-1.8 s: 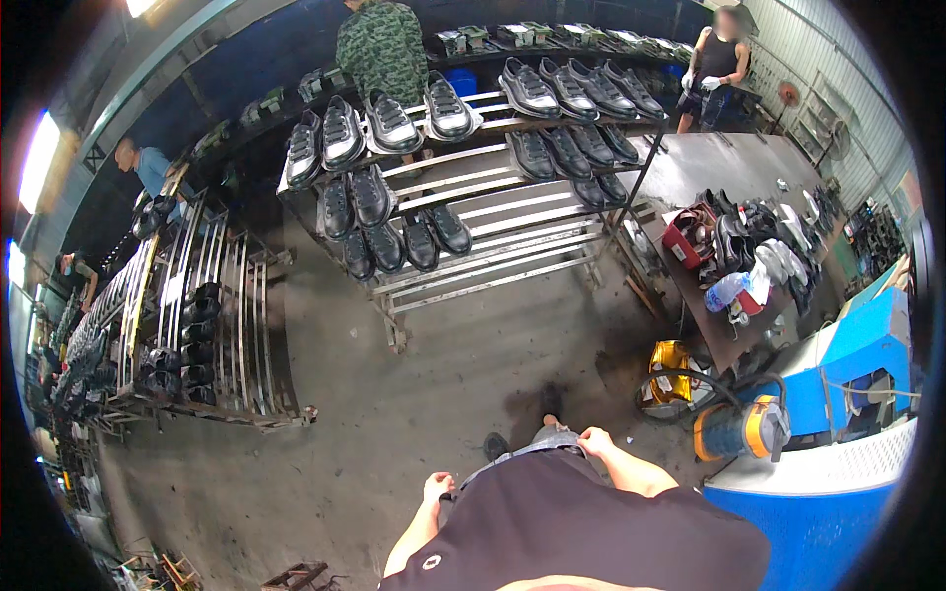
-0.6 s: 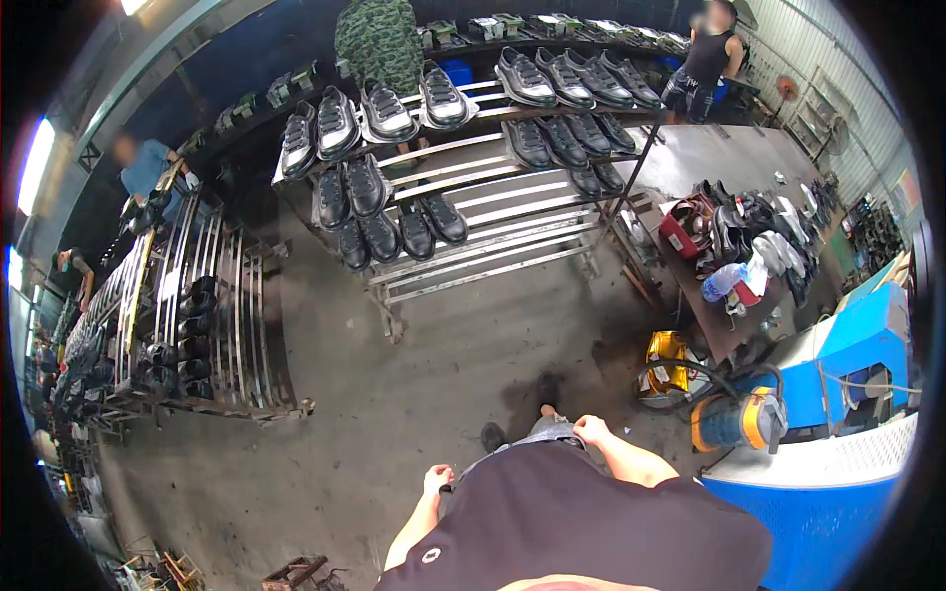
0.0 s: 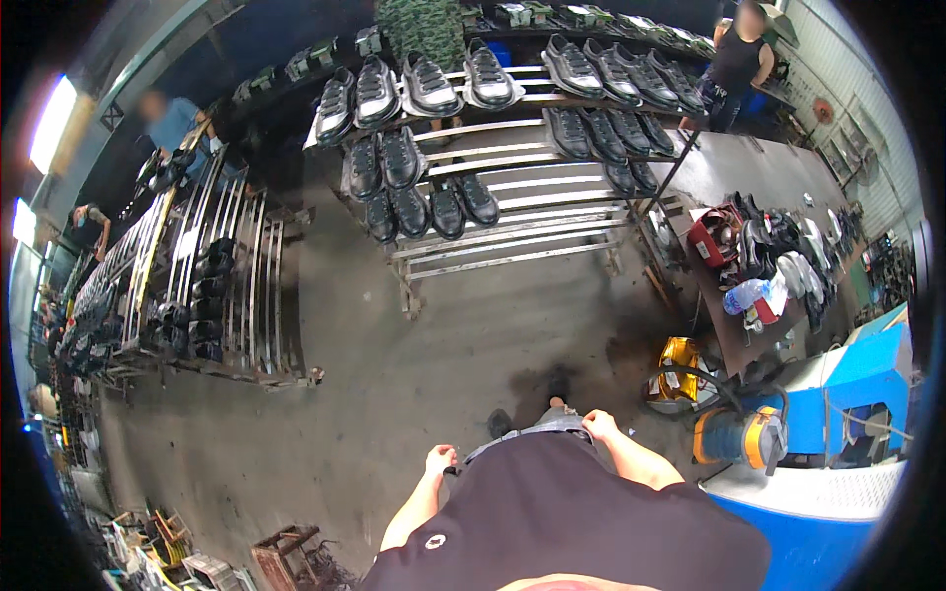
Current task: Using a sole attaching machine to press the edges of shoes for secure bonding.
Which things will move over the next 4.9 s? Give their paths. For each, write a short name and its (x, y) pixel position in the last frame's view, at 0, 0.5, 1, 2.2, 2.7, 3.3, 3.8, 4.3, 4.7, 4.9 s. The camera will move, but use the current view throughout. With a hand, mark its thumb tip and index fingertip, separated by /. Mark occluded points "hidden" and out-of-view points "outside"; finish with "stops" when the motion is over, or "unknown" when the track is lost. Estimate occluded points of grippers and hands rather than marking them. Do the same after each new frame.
black leather shoe: (375, 93) (375, 93) (375, 93) (375, 93) (373, 96) (353, 192) (287, 505) (255, 559) outside outside
pair of black leather shoes: (460, 81) (460, 81) (460, 81) (453, 91) (456, 90) (473, 91) (318, 248) (226, 398) (198, 471) (192, 535)
left hand: (453, 449)/(452, 447) (448, 464)/(448, 461) (442, 462)/(442, 459) (395, 254)/(394, 256) (371, 109)/(372, 132) (324, 249)/(330, 238) (295, 525)/(291, 528) (273, 574)/(273, 576) outside outside
right hand: (582, 422)/(585, 420) (548, 357)/(549, 355) (412, 160)/(407, 128) (433, 81)/(435, 62) (437, 80)/(444, 69) (458, 73)/(465, 63) (469, 111)/(481, 85) (305, 336)/(321, 324) (191, 484)/(191, 474) (187, 544)/(184, 538)

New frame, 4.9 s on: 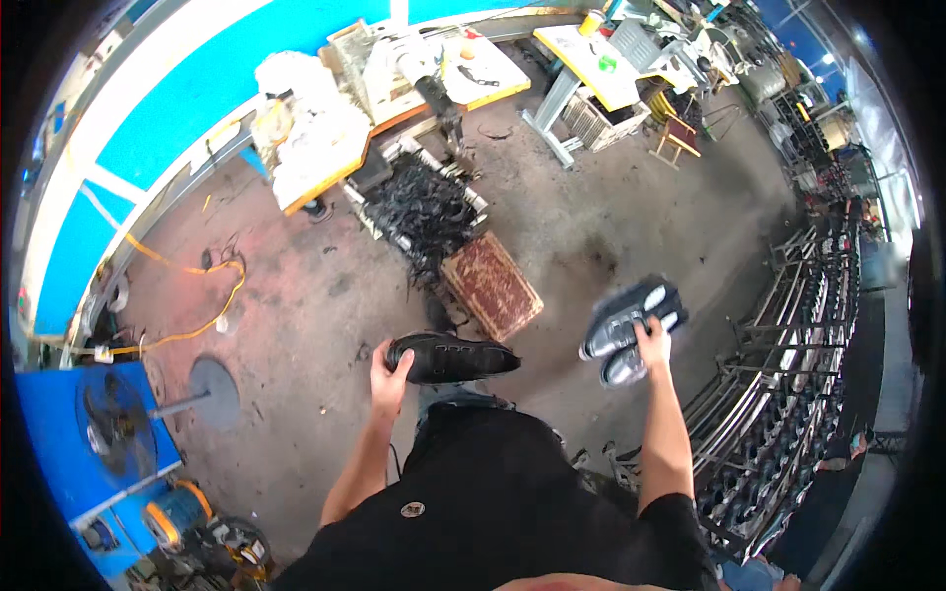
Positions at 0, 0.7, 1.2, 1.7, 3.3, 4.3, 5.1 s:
black leather shoe: (451, 359) (444, 241) (454, 217) (450, 225) (453, 206) (444, 201) (483, 167)
pair of black leather shoes: (633, 331) (502, 80) (498, 78) (499, 73) (494, 83) stops
left hand: (410, 356)/(398, 344) (406, 261)/(399, 263) (419, 235)/(412, 237) (414, 245)/(408, 247) (420, 225)/(410, 222) (419, 223)/(407, 217) (455, 200)/(427, 191)
right hand: (638, 325)/(646, 325) (499, 67)/(505, 66) (490, 56)/(501, 48) (494, 40)/(508, 41) (417, 32)/(411, 24) (458, 40)/(453, 38) (518, 169)/(515, 157)

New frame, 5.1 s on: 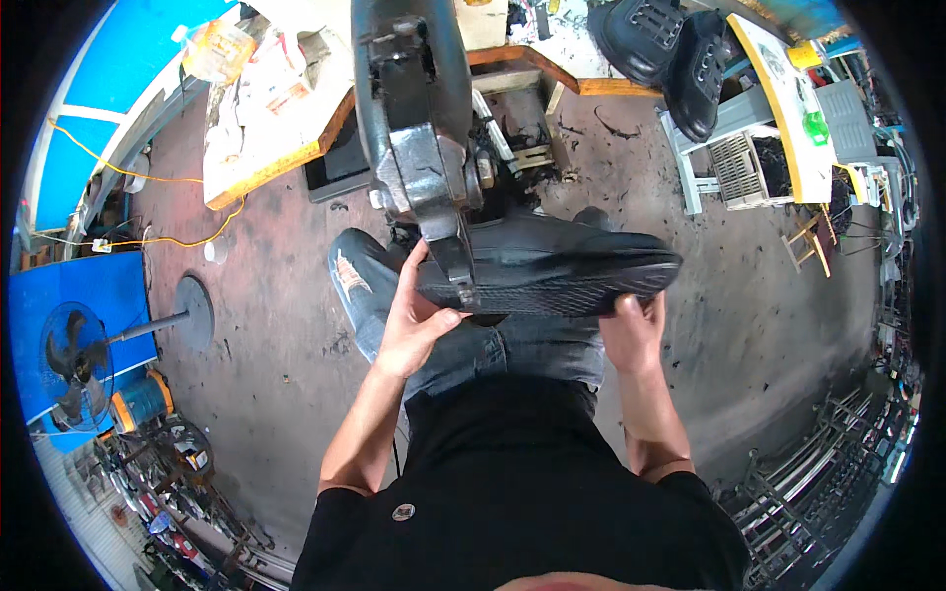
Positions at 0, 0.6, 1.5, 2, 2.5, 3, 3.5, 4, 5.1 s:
black leather shoe: (547, 270) (595, 270) (457, 266) (429, 265) (469, 279) (485, 276) (521, 260) (541, 242) (573, 248)
left hand: (459, 307)/(427, 245) (535, 350)/(451, 221) (367, 328)/(313, 249) (363, 313)/(284, 246) (464, 307)/(460, 244) (480, 320)/(460, 249) (475, 321)/(450, 247) (442, 304)/(409, 245) (460, 309)/(434, 240)
right hand: (621, 299)/(630, 253) (712, 304)/(712, 242) (571, 293)/(577, 209) (505, 299)/(510, 225) (491, 306)/(496, 234) (493, 312)/(504, 223) (577, 292)/(577, 212) (628, 285)/(642, 179) (649, 283)/(679, 185)

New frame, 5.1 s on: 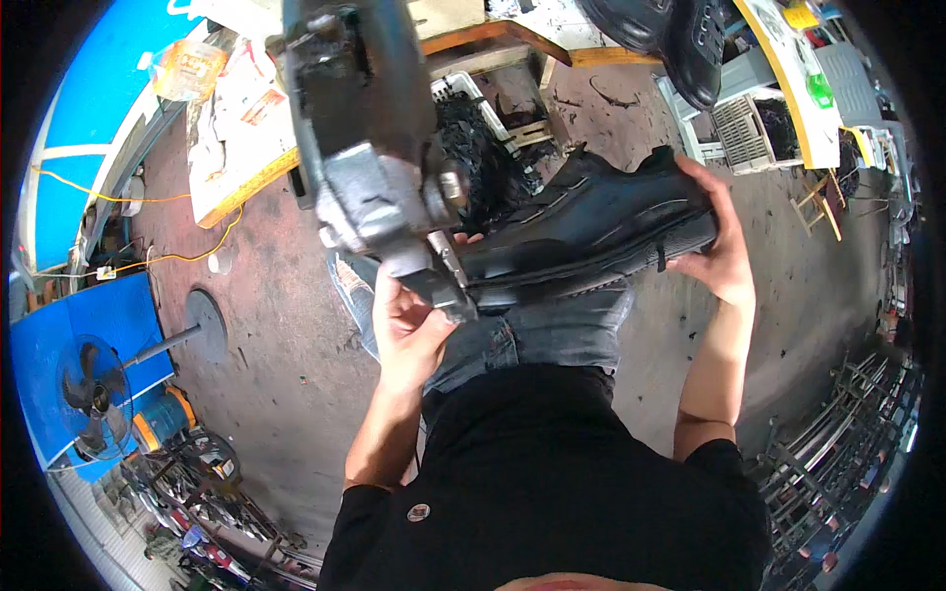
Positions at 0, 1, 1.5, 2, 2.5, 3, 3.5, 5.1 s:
black leather shoe: (576, 236) (568, 250) (570, 238) (503, 257) (537, 252) (573, 264) (482, 268) (518, 264)
left hand: (461, 314)/(425, 242) (478, 322)/(444, 247) (422, 310)/(390, 252) (350, 307)/(339, 260) (396, 299)/(344, 242) (404, 277)/(387, 247) (339, 315)/(309, 260) (490, 333)/(435, 250)
right hand: (661, 266)/(686, 159) (637, 275)/(660, 184) (650, 283)/(684, 160) (584, 303)/(597, 178) (631, 314)/(662, 187) (627, 312)/(689, 204) (554, 322)/(573, 204) (583, 306)/(584, 229)

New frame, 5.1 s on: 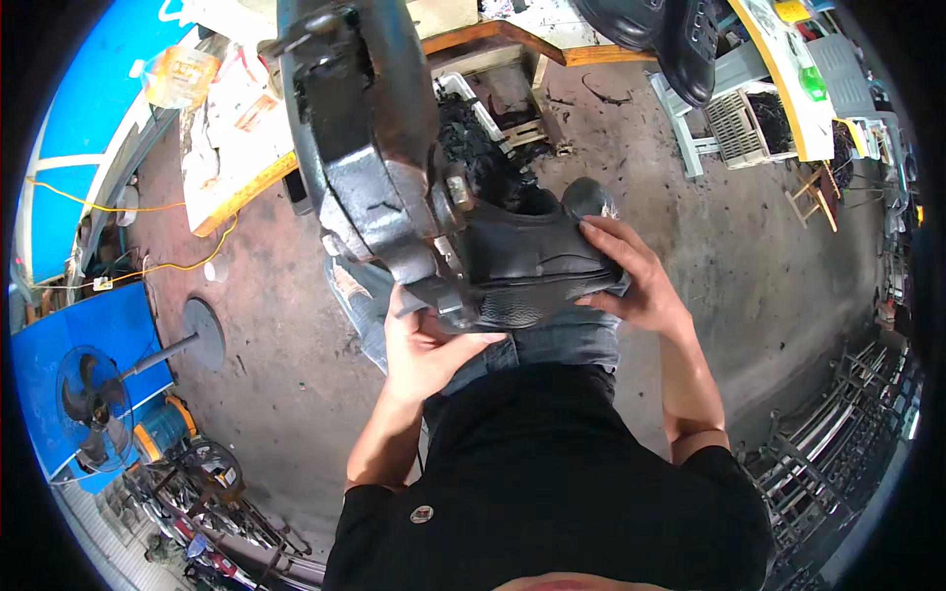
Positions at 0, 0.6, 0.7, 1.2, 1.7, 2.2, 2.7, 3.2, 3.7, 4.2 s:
black leather shoe: (517, 266) (531, 262) (536, 257) (518, 246) (543, 261) (517, 261) (436, 275) (487, 271) (487, 270) (508, 252)
left hand: (491, 336)/(434, 254) (490, 332)/(436, 257) (487, 325)/(449, 270) (419, 320)/(371, 253) (404, 331)/(379, 273) (377, 334)/(354, 293) (353, 315)/(304, 270) (504, 320)/(475, 235) (505, 335)/(481, 245) (489, 327)/(456, 252)
right hand: (584, 305)/(583, 229) (608, 295)/(600, 220) (625, 292)/(613, 215) (663, 307)/(654, 163) (644, 303)/(657, 195) (609, 310)/(623, 197) (511, 305)/(511, 215) (508, 304)/(507, 232) (498, 305)/(502, 230) (567, 294)/(530, 230)

